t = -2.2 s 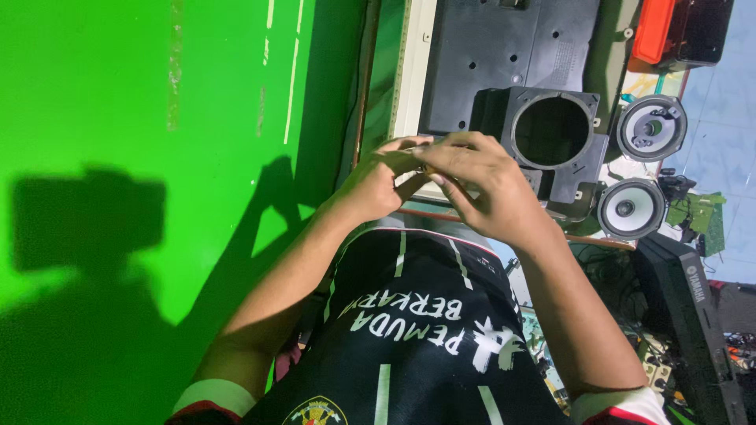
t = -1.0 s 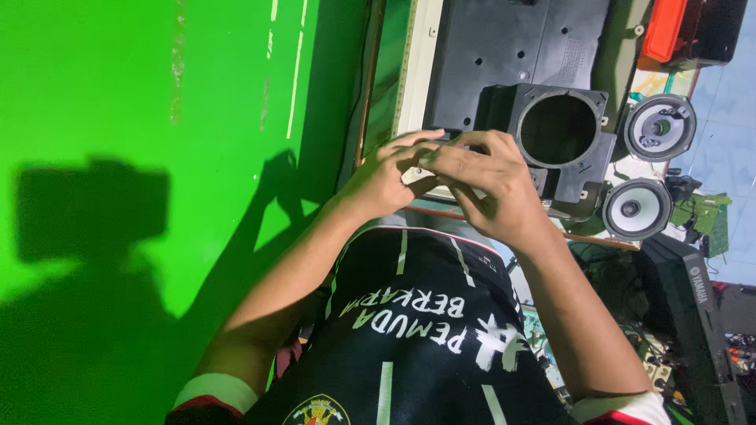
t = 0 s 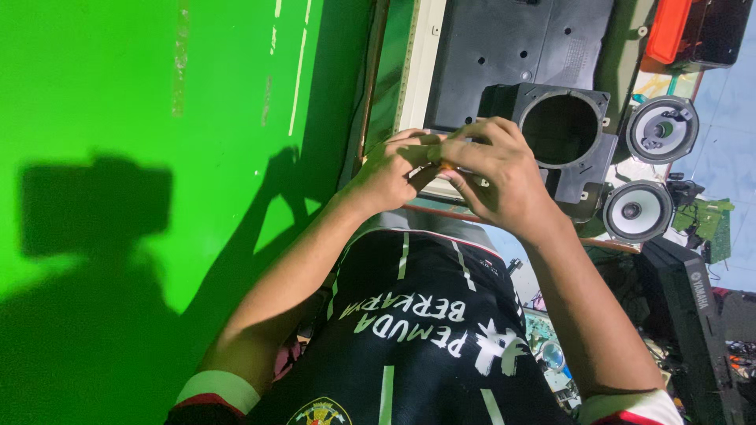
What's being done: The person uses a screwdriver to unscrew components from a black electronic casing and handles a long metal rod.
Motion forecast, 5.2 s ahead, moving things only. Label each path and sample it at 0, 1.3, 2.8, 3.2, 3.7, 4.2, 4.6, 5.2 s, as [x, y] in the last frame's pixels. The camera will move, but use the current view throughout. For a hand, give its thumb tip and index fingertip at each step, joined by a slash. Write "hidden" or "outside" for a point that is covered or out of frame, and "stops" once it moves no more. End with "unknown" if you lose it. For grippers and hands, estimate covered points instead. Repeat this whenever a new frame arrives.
long screwdriver with orange and black handle: [443, 165] [440, 174] [507, 108] [508, 113] [470, 142] [512, 144] [661, 184] outside
left hand: [445, 171]/[449, 157] [444, 175]/[440, 171] [449, 143]/[453, 132] [454, 163]/[456, 154] [426, 119]/[438, 120] [523, 97]/[526, 106] [694, 188]/[667, 203] outside
right hand: [441, 176]/[442, 153] [443, 180]/[435, 161] [456, 140]/[460, 130] [496, 117]/[492, 117] [487, 133]/[473, 134] [513, 199]/[498, 192] [711, 237]/[704, 250] outside

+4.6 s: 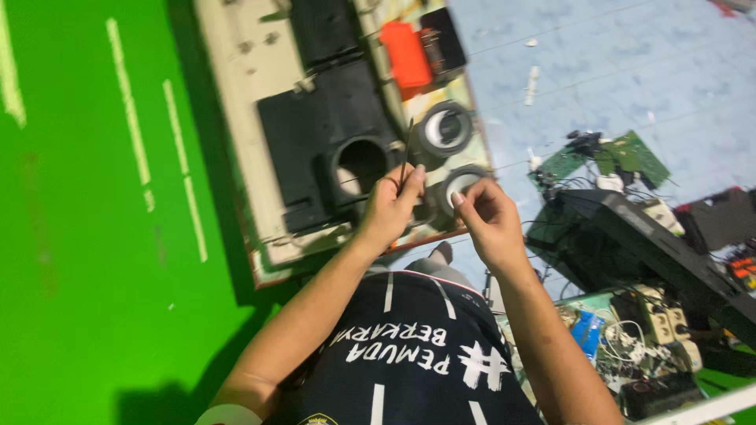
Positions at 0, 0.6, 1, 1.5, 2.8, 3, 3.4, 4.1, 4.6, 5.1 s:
long screwdriver with orange and black handle: [404, 177] [614, 126] [642, 79] [661, 41] outside outside outside [510, 37] [452, 47] [467, 68]
left hand: [423, 170]/[421, 187] [663, 114]/[642, 130] [676, 52]/[678, 80] [709, 20]/[684, 38] outside outside outside [489, 35]/[482, 26] [448, 30]/[454, 38] [442, 47]/[446, 56]
right hand: [458, 196]/[466, 206] outside outside outside outside outside outside outside [446, 5]/[436, 9] [441, 42]/[439, 50]

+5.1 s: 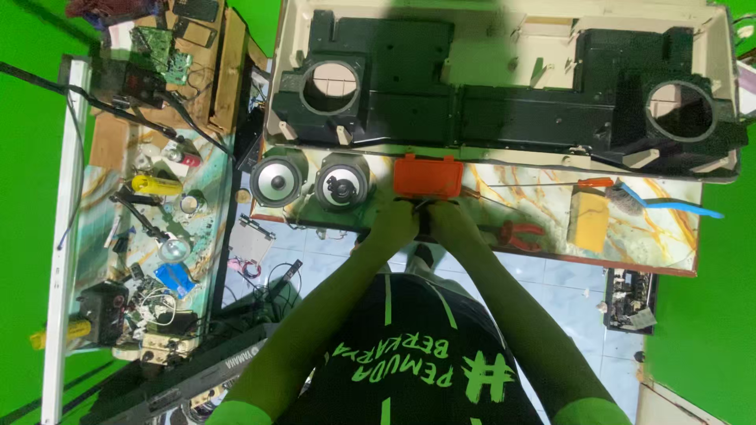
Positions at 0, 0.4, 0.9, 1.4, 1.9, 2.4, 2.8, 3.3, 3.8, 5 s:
long screwdriver with orange and black handle: [390, 230] [385, 232] [384, 233] [391, 225] [400, 221] [429, 228] [415, 229] [409, 242] [511, 252] [319, 258]
left hand: [419, 214]/[411, 217] [422, 216]/[413, 216] [424, 217]/[414, 212] [430, 218]/[420, 209] [414, 209]/[416, 200] [440, 220]/[446, 214] [434, 205]/[433, 209] [435, 209]/[436, 207] [420, 211]/[417, 212] [197, 285]/[206, 277]
right hand: [429, 220]/[424, 217] [431, 221]/[429, 220] [429, 218]/[425, 215] [432, 219]/[425, 215] [445, 210]/[448, 207] [451, 213]/[449, 210] [454, 210]/[464, 192] [450, 201]/[451, 184] [456, 204]/[451, 198] [246, 269]/[241, 265]

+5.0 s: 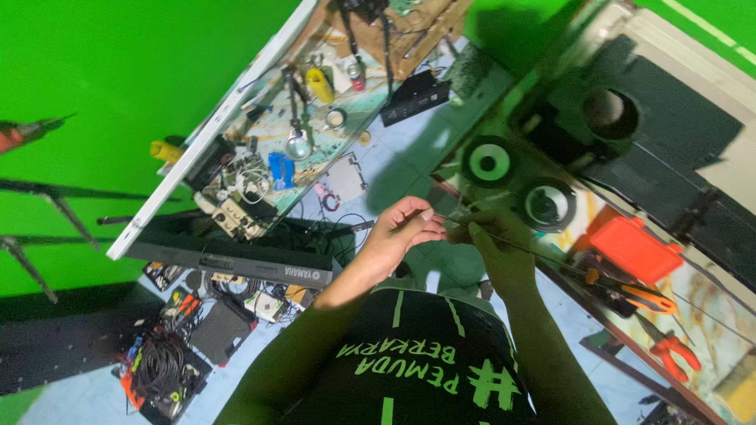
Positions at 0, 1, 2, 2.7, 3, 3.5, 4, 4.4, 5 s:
long screwdriver with orange and black handle: [567, 269] [532, 169] [505, 47] [513, 19] [542, 16] [600, 12] [628, 18] [627, 8] [639, 58]
left hand: [427, 215]/[434, 213] [375, 148]/[385, 145] [411, 8]/[423, 15] outside outside outside outside outside outside
right hand: [472, 230]/[467, 223] [433, 158]/[427, 150] [431, 10]/[435, 6] outside outside outside outside outside [639, 16]/[642, 18]

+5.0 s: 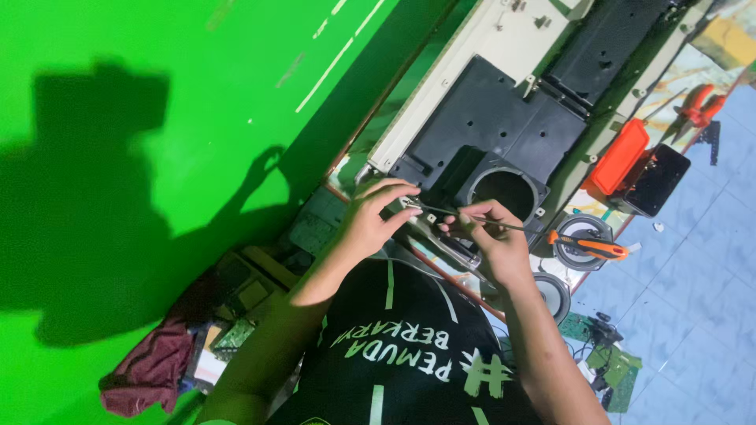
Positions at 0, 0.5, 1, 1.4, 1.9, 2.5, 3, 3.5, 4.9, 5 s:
long screwdriver with orange and black handle: [532, 231] [521, 215] [472, 197] [449, 188] [439, 184] [434, 182] [431, 177] [426, 147] stops
left hand: [415, 214]/[415, 192] [408, 170]/[413, 149] [390, 147]/[398, 139] [389, 154]/[400, 142] [383, 155]/[403, 139] [382, 158]/[402, 140] [380, 159]/[402, 140] [376, 142]/[399, 139] [375, 144]/[401, 140] [376, 148]/[400, 142]
right hand: [465, 219]/[462, 213] [461, 188]/[463, 187] [429, 165]/[432, 166] [416, 160]/[424, 158] [410, 157]/[419, 154] [409, 157]/[417, 153] [408, 152]/[415, 151] [407, 135]/[411, 135] [405, 141]/[399, 134] [409, 144]/[406, 136]

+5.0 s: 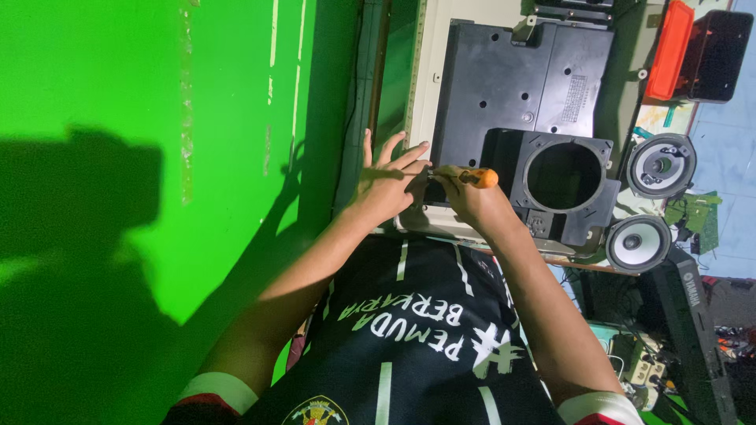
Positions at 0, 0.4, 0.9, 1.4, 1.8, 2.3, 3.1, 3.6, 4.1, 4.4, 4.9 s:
long screwdriver with orange and black handle: [463, 177] [461, 173] [470, 184] [463, 199] [461, 201] [456, 193] [458, 197] [460, 201] [457, 198] [459, 186] [472, 188]
left hand: [403, 188]/[424, 169] [434, 177]/[444, 156] [461, 197]/[479, 172] [463, 205]/[463, 185] [457, 205]/[471, 184] [449, 201]/[469, 183] [460, 203]/[466, 185] [461, 207]/[462, 197] [456, 201]/[466, 188] [459, 191]/[466, 175] [467, 200]/[470, 185]
right hand: [444, 180]/[435, 172] [441, 181]/[441, 176] [511, 186]/[497, 148] [463, 215]/[475, 192] [471, 209]/[463, 188] [453, 202]/[463, 183] [458, 207]/[451, 181] [464, 211]/[459, 189] [460, 209]/[448, 189] [460, 191]/[461, 172] [468, 197]/[469, 175]

